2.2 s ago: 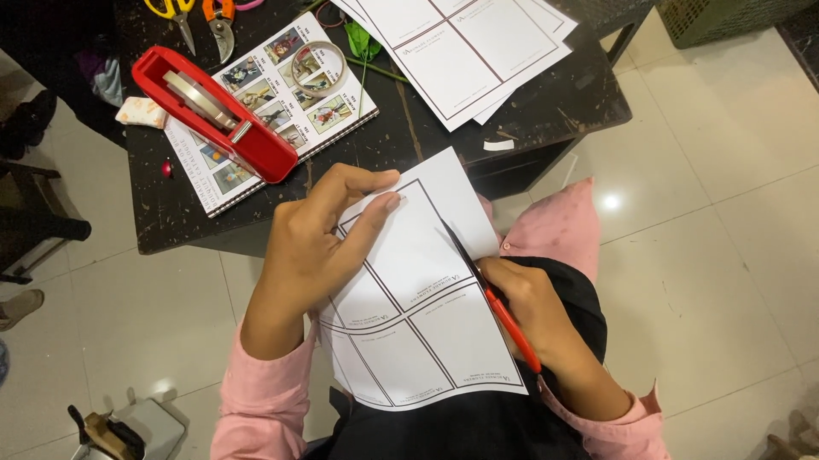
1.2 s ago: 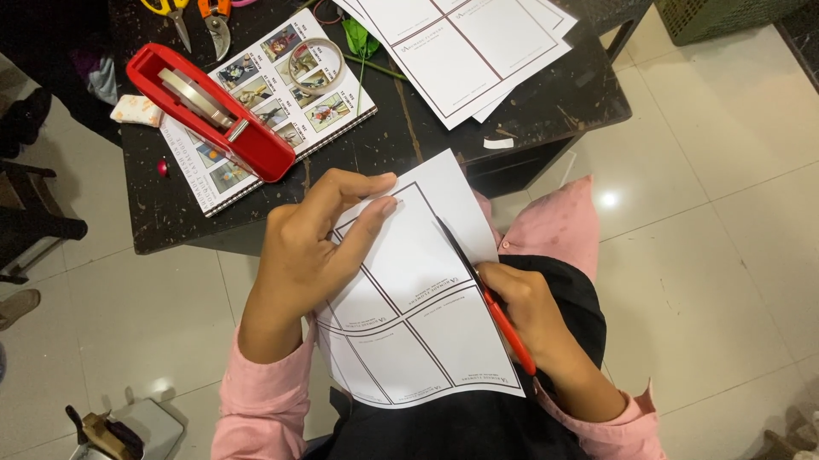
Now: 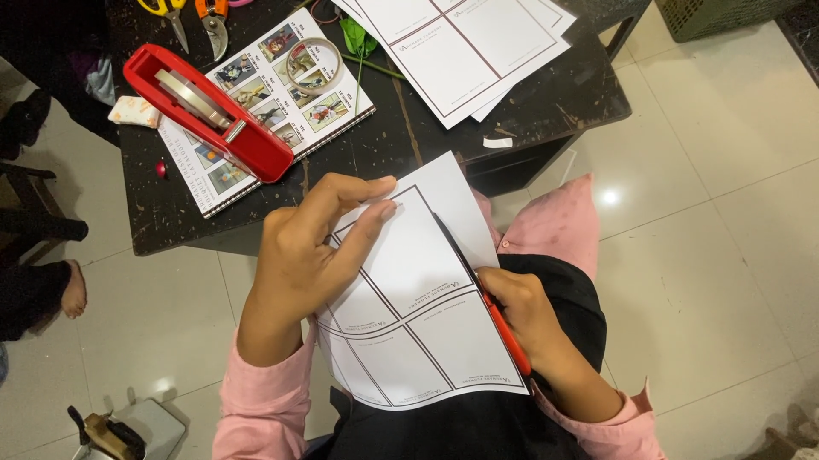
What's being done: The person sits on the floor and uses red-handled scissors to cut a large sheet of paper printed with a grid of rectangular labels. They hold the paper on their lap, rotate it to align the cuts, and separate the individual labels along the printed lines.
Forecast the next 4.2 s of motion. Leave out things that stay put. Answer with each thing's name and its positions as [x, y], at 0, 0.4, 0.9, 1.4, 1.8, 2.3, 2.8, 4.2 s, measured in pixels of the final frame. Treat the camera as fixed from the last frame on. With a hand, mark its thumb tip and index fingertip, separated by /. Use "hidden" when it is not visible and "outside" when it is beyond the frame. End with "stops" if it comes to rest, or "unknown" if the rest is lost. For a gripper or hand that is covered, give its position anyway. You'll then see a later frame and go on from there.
red-handled scissors: [485, 294] [483, 294] [482, 294] [483, 289] [485, 282] [484, 282] [481, 284] [455, 266]
sheet of printed labels: [401, 313] [399, 314] [397, 317] [408, 324] [410, 321] [411, 320] [410, 322] [408, 293]
left hand: [389, 205]/[387, 193] [389, 204]/[387, 192] [387, 206]/[386, 192] [409, 216]/[409, 200] [414, 218]/[415, 203] [414, 218]/[414, 202] [414, 218]/[414, 201] [418, 217]/[422, 210]
right hand: [460, 301]/[478, 306] [461, 300]/[478, 307] [457, 305]/[479, 309] [452, 301]/[467, 294] [453, 292]/[469, 286] [452, 289]/[468, 289] [453, 292]/[467, 292] [452, 281]/[452, 290]

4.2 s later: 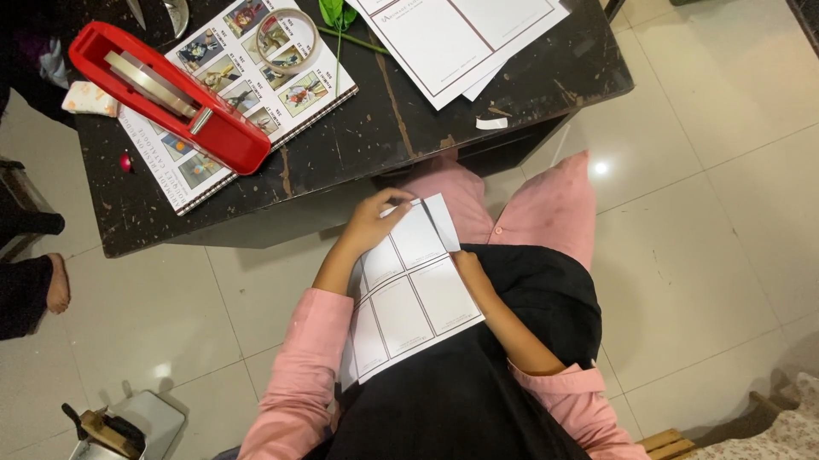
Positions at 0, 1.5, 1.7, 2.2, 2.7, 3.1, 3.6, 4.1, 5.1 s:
red-handled scissors: [449, 250] [565, 98] [505, 26] [481, 197] [451, 223] [523, 213] [499, 248] [536, 239] [492, 301]
sheet of printed labels: [402, 284] [226, 240] [286, 191] [302, 182] [303, 181] [366, 173] [374, 174] [362, 198] [328, 197]
wide white paper strip: [443, 222] [507, 56] [456, 22] [472, 40] stops
left hand: [409, 204]/[413, 196] [118, 282]/[121, 244] [181, 248]/[202, 217] [205, 222]/[226, 205] [194, 226]/[214, 204] [244, 242]/[239, 227] [357, 231]/[342, 208] [322, 235]/[286, 206] [273, 250]/[219, 220]
right hand: [446, 266]/[447, 275] [517, 108]/[538, 101] [499, 42]/[504, 29] [442, 202]/[450, 192] [414, 231]/[433, 226] [479, 211]/[502, 209] [453, 247]/[472, 248] [500, 245]/[509, 238] [469, 313]/[465, 310]

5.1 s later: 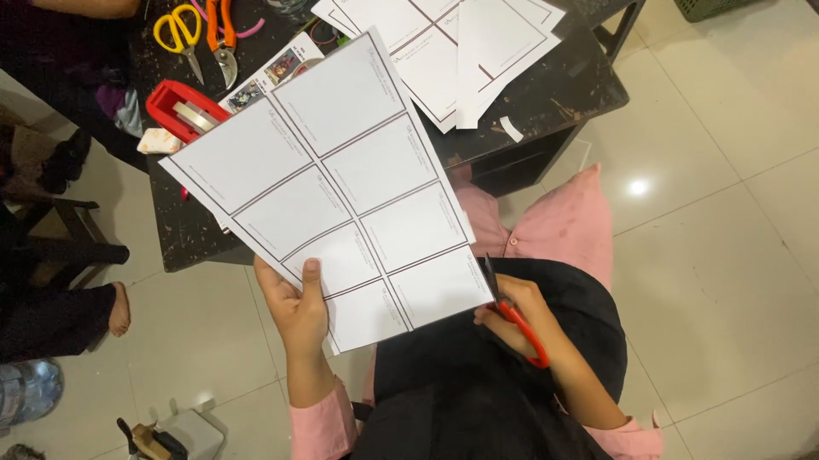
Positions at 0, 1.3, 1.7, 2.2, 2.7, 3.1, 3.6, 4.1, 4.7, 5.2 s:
red-handled scissors: [502, 304] [485, 286] [482, 282] [488, 281] [489, 277] [489, 278] [487, 278] stops
sheet of printed labels: [348, 211] [326, 220] [308, 222] [332, 221] [304, 220] [303, 221] [301, 223] stops
left hand: [301, 257]/[258, 232] [290, 283]/[232, 262] [296, 291]/[215, 284] [303, 274]/[242, 245] [292, 288]/[207, 278] [289, 290]/[202, 284] [288, 291]/[203, 283] [286, 296]/[197, 292] [285, 300]/[193, 304] [285, 299]/[192, 302]
right hand: [480, 316]/[475, 312] [461, 294]/[464, 287] [469, 282]/[455, 270] [471, 288]/[465, 278] [480, 282]/[474, 275] [482, 285]/[482, 281] [481, 285]/[486, 285] [480, 280]/[491, 287] [472, 278]/[491, 288] [470, 275]/[492, 288]

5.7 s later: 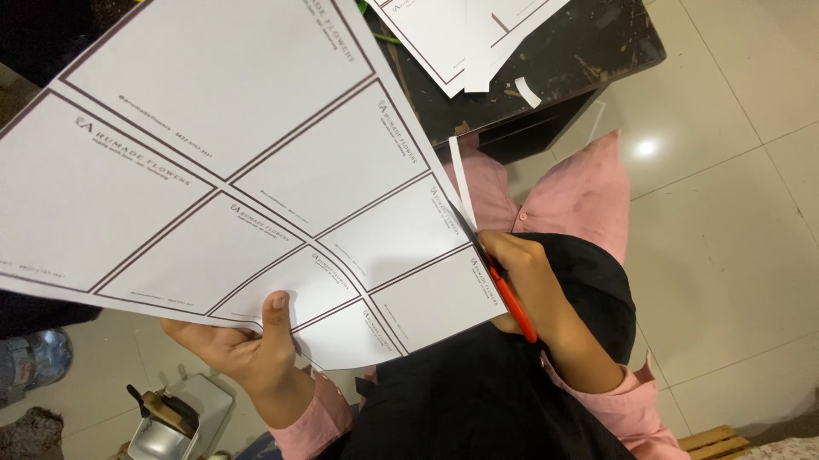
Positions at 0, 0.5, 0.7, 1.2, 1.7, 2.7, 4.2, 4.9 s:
red-handled scissors: [493, 268] [493, 268] [491, 266] [490, 265] [488, 264] [487, 261] [518, 269] [516, 265]
sheet of printed labels: [285, 216] [287, 218] [288, 218] [288, 218] [288, 219] [287, 217] [344, 226] [341, 225]
left hand: [274, 293]/[164, 301] [276, 297]/[164, 310] [276, 295]/[164, 305] [275, 293]/[162, 296] [275, 290]/[164, 291] [274, 295]/[164, 311] [320, 296]/[230, 285] [317, 294]/[225, 283]
right hand: [484, 280]/[489, 278] [470, 269]/[494, 276] [469, 267]/[491, 279] [474, 265]/[493, 280] [472, 266]/[497, 279] [472, 262]/[494, 280] [490, 249]/[483, 250] [492, 250]/[496, 265]

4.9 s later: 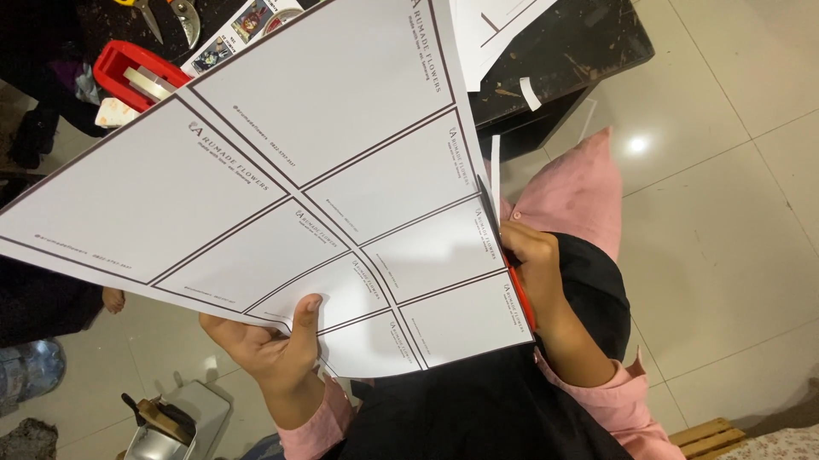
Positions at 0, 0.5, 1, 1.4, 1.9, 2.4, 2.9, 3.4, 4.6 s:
red-handled scissors: [509, 262] [508, 260] [507, 260] [508, 259] [506, 259] [500, 257] [505, 253] stops
sheet of printed labels: [335, 225] [336, 225] [335, 224] [337, 221] [337, 220] [333, 216] [352, 229] stops
left hand: [312, 294]/[219, 285] [313, 294]/[222, 284] [313, 295]/[223, 287] [314, 294]/[227, 285] [312, 292]/[222, 282] [311, 291]/[224, 278] [319, 294]/[237, 277] [322, 296]/[244, 278] [322, 297]/[246, 281]
right hand: [485, 247]/[490, 262] [486, 250]/[492, 268] [489, 250]/[498, 269] [488, 248]/[498, 268] [489, 246]/[499, 268] [467, 252]/[466, 249] [482, 243]/[497, 260] [484, 233]/[502, 258] [482, 237]/[496, 262]

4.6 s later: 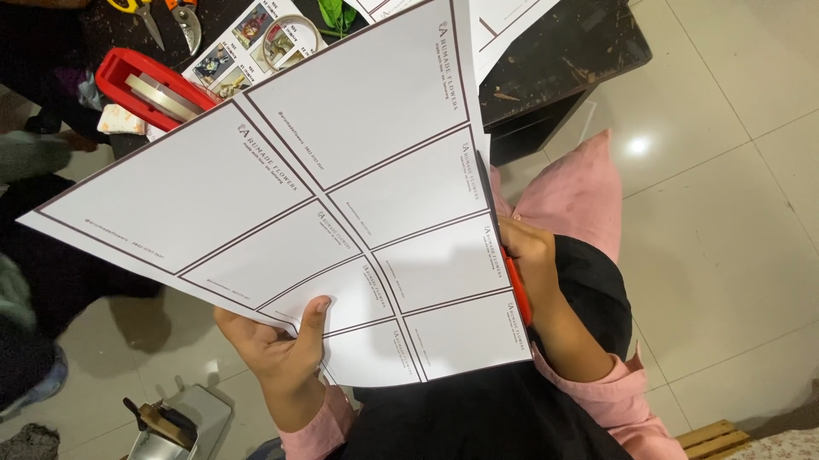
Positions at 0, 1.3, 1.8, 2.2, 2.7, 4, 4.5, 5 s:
red-handled scissors: [505, 250] [523, 232] [528, 238] [528, 238] [527, 237] [530, 224] [534, 211] [534, 213]
sheet of printed labels: [351, 231] [380, 239] [384, 238] [386, 239] [385, 238] [395, 241] stops
left hand: [322, 300]/[246, 286] [338, 303]/[260, 275] [344, 303]/[267, 277] [344, 303]/[268, 278] [343, 300]/[267, 275] [349, 303]/[282, 267] stops
right hand: [481, 240]/[495, 265] [500, 223]/[517, 246] [504, 224]/[524, 254] [507, 228]/[526, 256] [504, 228]/[520, 255] [509, 219]/[517, 237] [515, 206]/[528, 229] [511, 203]/[526, 232]

